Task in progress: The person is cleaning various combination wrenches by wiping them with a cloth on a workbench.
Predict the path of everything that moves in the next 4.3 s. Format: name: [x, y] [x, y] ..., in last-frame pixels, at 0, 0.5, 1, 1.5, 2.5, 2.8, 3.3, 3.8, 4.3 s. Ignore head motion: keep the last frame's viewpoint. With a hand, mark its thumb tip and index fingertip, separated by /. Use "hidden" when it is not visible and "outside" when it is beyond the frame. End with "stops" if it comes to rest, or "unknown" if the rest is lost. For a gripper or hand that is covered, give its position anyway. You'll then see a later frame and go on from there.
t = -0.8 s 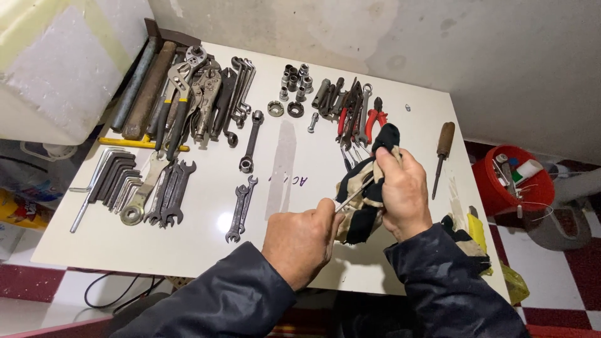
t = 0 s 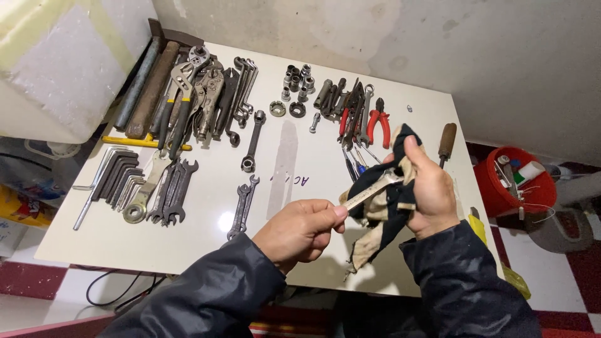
silver combination wrench: [362, 197] [360, 196] [358, 193] [356, 198] [346, 186] [351, 180] [352, 178] [347, 190] [346, 182]
black and beige cloth: [385, 199] [373, 181] [405, 181] [383, 184] [360, 190] [333, 209] [335, 205] [358, 190] [346, 208]
left hand: [343, 209]/[341, 229] [342, 207]/[344, 226] [343, 209]/[337, 230] [347, 215]/[329, 232] [333, 189]/[345, 212] [327, 181]/[335, 217] [326, 182]/[331, 221] [332, 190]/[342, 227] [329, 166]/[327, 201]
right hand: [406, 137]/[389, 154] [371, 158]/[375, 178] [443, 129]/[409, 139] [407, 139]/[394, 151] [363, 164]/[375, 150] [338, 186]/[345, 171] [338, 187]/[348, 172] [365, 164]/[374, 154] [340, 185]/[346, 170]

